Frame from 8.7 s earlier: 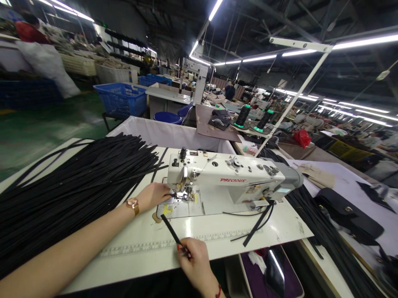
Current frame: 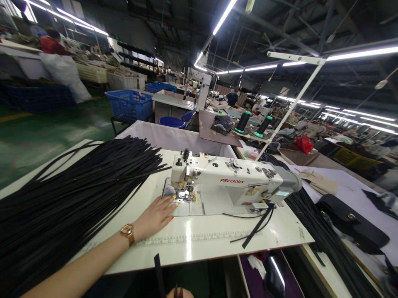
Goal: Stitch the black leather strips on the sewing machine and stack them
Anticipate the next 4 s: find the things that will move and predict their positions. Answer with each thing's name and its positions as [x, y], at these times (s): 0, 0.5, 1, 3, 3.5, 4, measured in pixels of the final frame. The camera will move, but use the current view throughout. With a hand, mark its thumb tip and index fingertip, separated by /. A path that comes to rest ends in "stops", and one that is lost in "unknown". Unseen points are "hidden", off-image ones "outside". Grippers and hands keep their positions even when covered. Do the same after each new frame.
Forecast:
black leather strip: hidden [175, 249] [177, 217] [176, 210] [178, 236] [178, 236]
small thread snips: hidden [189, 270] [181, 217] hidden [172, 203] [171, 202]

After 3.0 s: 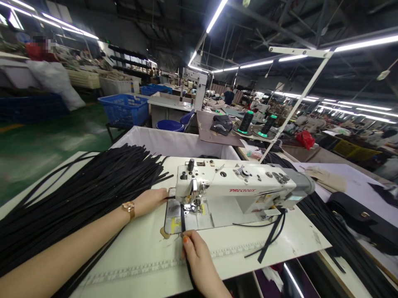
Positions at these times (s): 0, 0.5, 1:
black leather strip: [183, 228] [188, 260] [188, 260]
right hand: [186, 236]/[182, 241] [175, 208]/[172, 212] [173, 205]/[171, 209]

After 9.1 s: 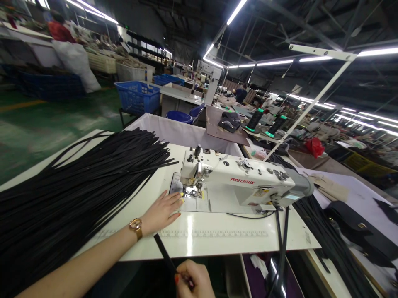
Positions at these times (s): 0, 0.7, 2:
left hand: [179, 213]/[185, 203] [179, 191]/[183, 189] [182, 190]/[179, 189]

